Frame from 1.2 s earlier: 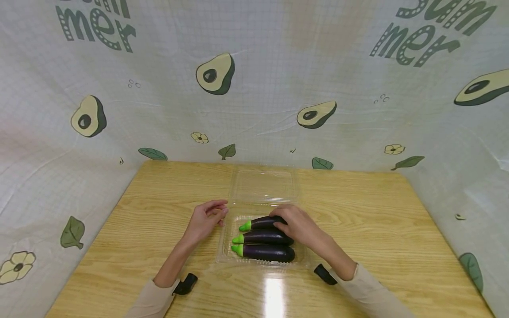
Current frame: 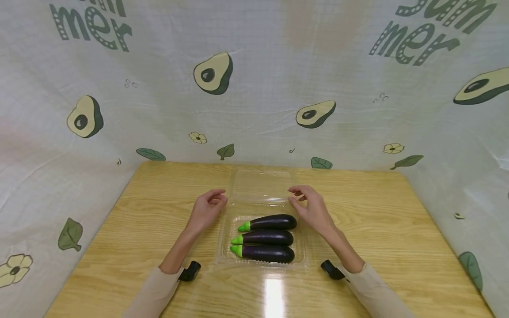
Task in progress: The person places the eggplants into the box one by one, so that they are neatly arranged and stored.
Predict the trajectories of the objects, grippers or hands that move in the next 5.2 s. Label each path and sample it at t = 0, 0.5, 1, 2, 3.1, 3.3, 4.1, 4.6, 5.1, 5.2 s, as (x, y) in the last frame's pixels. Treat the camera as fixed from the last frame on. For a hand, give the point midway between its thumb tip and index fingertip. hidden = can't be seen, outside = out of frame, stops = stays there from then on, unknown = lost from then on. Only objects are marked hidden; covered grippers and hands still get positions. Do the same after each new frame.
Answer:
clear plastic clamshell box: (262, 216) (262, 216) (263, 215) (263, 208) (264, 210) (264, 213) (265, 227) (265, 231) stops
left hand: (226, 197) (227, 192) (229, 191) (229, 189) (228, 194) (226, 195) (223, 197) (221, 205) (222, 215) (222, 216)
right hand: (292, 196) (299, 189) (301, 189) (305, 186) (308, 195) (308, 199) (312, 207) (316, 214) (315, 223) (315, 224)

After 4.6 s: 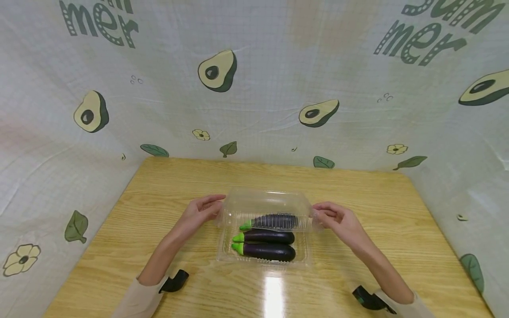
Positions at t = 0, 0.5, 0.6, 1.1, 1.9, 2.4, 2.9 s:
left hand: (223, 202) (223, 211) (224, 213) (226, 213) (223, 229) (224, 259) (224, 256)
right hand: (317, 213) (316, 222) (316, 223) (313, 225) (314, 243) (314, 260) (315, 263)

